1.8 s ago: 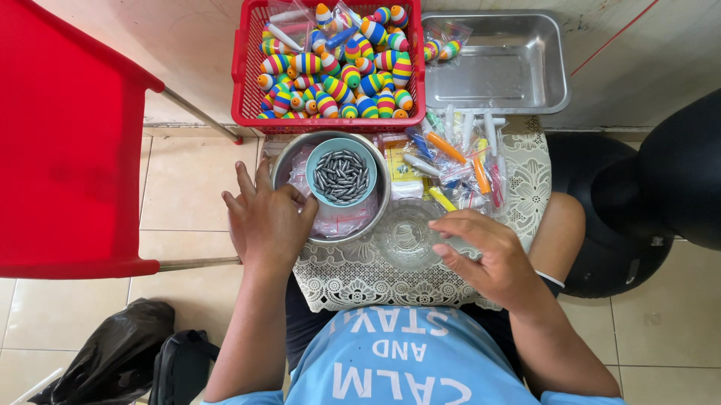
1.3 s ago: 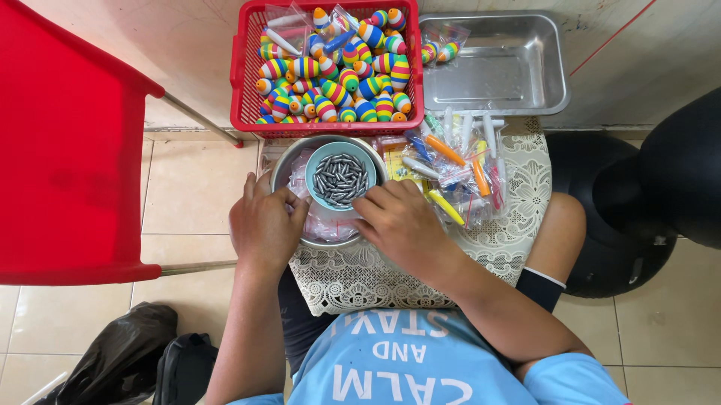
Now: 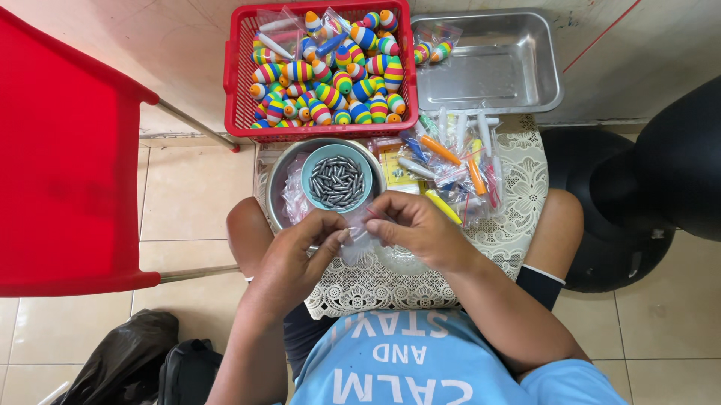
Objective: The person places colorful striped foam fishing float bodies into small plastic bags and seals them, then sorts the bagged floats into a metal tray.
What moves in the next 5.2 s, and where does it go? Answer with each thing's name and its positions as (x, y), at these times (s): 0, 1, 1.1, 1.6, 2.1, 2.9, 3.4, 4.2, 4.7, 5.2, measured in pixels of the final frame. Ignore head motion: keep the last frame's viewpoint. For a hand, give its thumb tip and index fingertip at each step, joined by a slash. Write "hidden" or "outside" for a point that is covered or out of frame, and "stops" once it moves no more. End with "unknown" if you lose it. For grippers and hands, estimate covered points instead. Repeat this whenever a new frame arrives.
rainbow-striped foam float: (329, 96) (328, 94) (326, 94) (336, 164) (338, 180) stops
small clear zip bag: (358, 237) (400, 249) (398, 249) (399, 242) (402, 225) (385, 240) (384, 248) (400, 232) (408, 245) (412, 230)
left hand: (343, 235)/(349, 228) (336, 99)/(324, 85) (337, 101)/(324, 85) (338, 177)/(332, 152) (383, 231)/(387, 215) (358, 225)/(368, 221) (370, 232)/(376, 232) (380, 237)/(381, 222) (421, 274)/(416, 226) (414, 253)/(407, 221)
right hand: (368, 226)/(365, 224) (421, 247)/(417, 243) (420, 246)/(416, 242) (420, 239)/(415, 235) (422, 227)/(420, 221) (398, 244)/(398, 246) (394, 253)/(392, 253) (428, 224)/(421, 230) (417, 232)/(426, 251) (409, 257)/(438, 223)

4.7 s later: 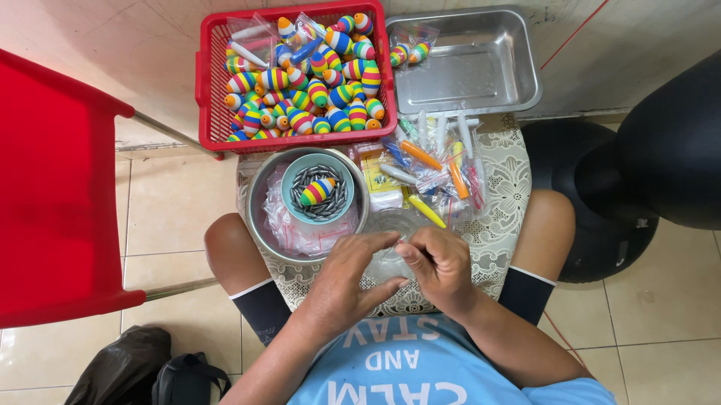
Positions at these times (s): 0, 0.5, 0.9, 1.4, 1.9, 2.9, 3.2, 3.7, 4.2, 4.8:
small clear zip bag: (391, 254) (394, 239) (386, 233) (383, 237) (383, 243) (388, 253) (388, 254) (392, 256) (385, 241) (288, 251)
left hand: (406, 283)/(398, 234) (398, 261)/(389, 229) (391, 247)/(387, 221) (362, 235)/(362, 237) (354, 237)/(360, 240) (396, 256)/(393, 234) (402, 259)/(396, 228) (409, 261)/(399, 234) (398, 253)/(383, 226) (298, 257)/(289, 208)
right hand: (399, 240)/(410, 259) (392, 267)/(420, 230) (397, 249)/(416, 217) (407, 250)/(407, 246) (404, 253)/(400, 250) (389, 270)/(390, 256) (391, 264)/(390, 258) (393, 260)/(394, 261) (401, 252)/(395, 237) (321, 200)/(297, 182)

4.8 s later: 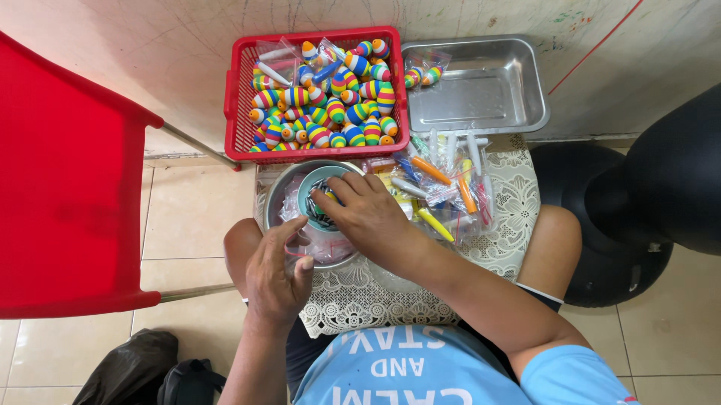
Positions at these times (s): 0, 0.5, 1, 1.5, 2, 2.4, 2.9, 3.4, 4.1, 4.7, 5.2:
rainbow-striped foam float: (330, 198) (343, 206) (400, 229) (394, 238) (387, 240) (386, 234) (386, 234) (384, 230) (413, 221) (386, 230) (387, 229)
small clear zip bag: (302, 254) (321, 249) (359, 239) (372, 251) (373, 251) (366, 245) (370, 247) (366, 242) (374, 239) stops
left hand: (312, 260)/(305, 215) (333, 259)/(320, 217) (378, 253)/(360, 214) (398, 262)/(383, 217) (400, 256)/(390, 213) (388, 256)/(376, 217) (393, 252)/(380, 211) (391, 249)/(371, 207) (397, 250)/(374, 211) (396, 247)/(381, 211) (394, 241)/(386, 205)
right hand: (334, 209)/(313, 191) (344, 213)/(334, 196) (406, 249)/(414, 220) (413, 249)/(400, 224) (407, 245)/(393, 224) (400, 251)/(395, 227) (401, 240)/(391, 220) (394, 240)/(394, 217) (424, 233)/(420, 209) (401, 239)/(404, 219) (400, 234)/(404, 217)

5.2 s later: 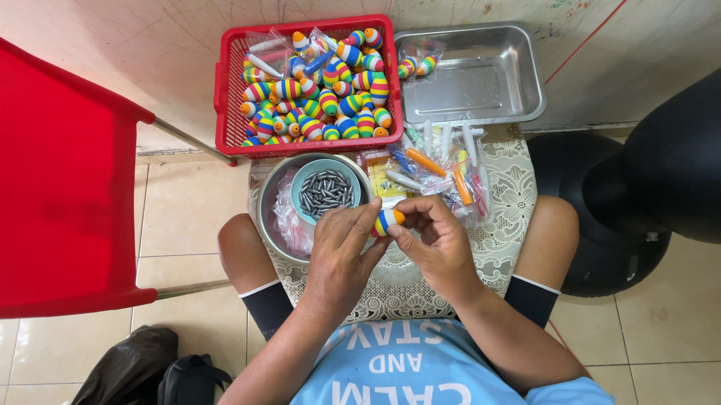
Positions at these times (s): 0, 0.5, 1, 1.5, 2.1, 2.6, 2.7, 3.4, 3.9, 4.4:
rainbow-striped foam float: (382, 224) (374, 225) (373, 232) (380, 233) (368, 232) (364, 237) (361, 235) (370, 238) stops
left hand: (390, 235)/(380, 199) (388, 234)/(375, 195) (394, 236)/(381, 212) (391, 251)/(367, 209) (383, 242)/(372, 216) (389, 245)/(369, 212) (389, 245)/(369, 211) (381, 240)/(376, 213) (391, 226)/(391, 225) (386, 224)/(385, 216)
right hand: (395, 228)/(399, 211) (391, 225)/(389, 211) (390, 233)/(389, 219) (410, 231)/(409, 233) (398, 241)/(391, 234) (399, 241)/(395, 234) (390, 244)/(386, 237) (399, 242)/(397, 237) (401, 244)/(403, 225) (395, 237)/(396, 229)

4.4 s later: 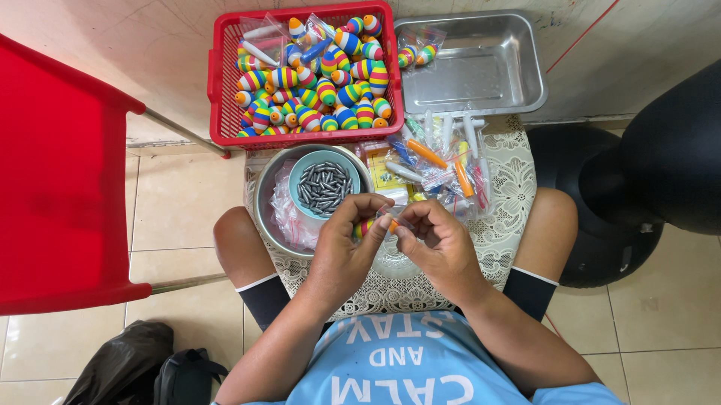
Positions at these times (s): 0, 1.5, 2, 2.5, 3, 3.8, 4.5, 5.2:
left hand: (388, 216)/(387, 209) (392, 224)/(391, 227) (386, 223)/(386, 226) (384, 223)/(385, 226) (384, 226)/(383, 227) (376, 225)/(376, 226) (398, 235)/(396, 232) (397, 234)/(394, 226)
right hand: (396, 230)/(398, 222) (400, 231)/(399, 235) (401, 235)/(403, 238) (400, 233)/(401, 236) (404, 240)/(401, 242) (404, 241)/(402, 247) (402, 237)/(400, 236) (405, 235)/(405, 235)

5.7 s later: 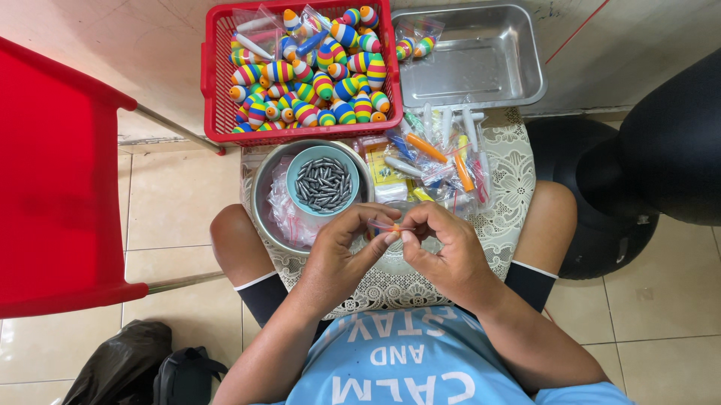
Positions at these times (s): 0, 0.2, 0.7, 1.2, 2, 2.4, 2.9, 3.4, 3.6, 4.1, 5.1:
rainbow-striped foam float: (379, 231) (379, 230) (375, 231) (374, 236) hidden hidden hidden (402, 269) (402, 272) (396, 271) (384, 214)
small clear zip bag: (383, 227) (384, 227) (382, 226) (384, 233) (395, 238) (396, 249) (400, 260) (404, 270) (403, 272) (397, 271) (387, 212)
left hand: (396, 234)/(392, 224) (398, 235)/(395, 225) (396, 228)/(392, 226) (397, 233)/(397, 230) (393, 245)/(383, 239) (393, 253)/(383, 247) (402, 265)/(382, 261) (398, 270)/(378, 268) (391, 275)/(376, 271) (390, 276)/(367, 266) (393, 231)/(388, 193)
right hand: (405, 233)/(405, 233) (406, 230)/(407, 234) (405, 231)/(405, 233) (407, 229)/(400, 229) (405, 237)/(399, 238) (403, 251)/(395, 246) (405, 270)/(419, 267) (418, 276)/(423, 277) (420, 278)/(427, 280) (417, 277)/(422, 274) (408, 208)/(397, 207)

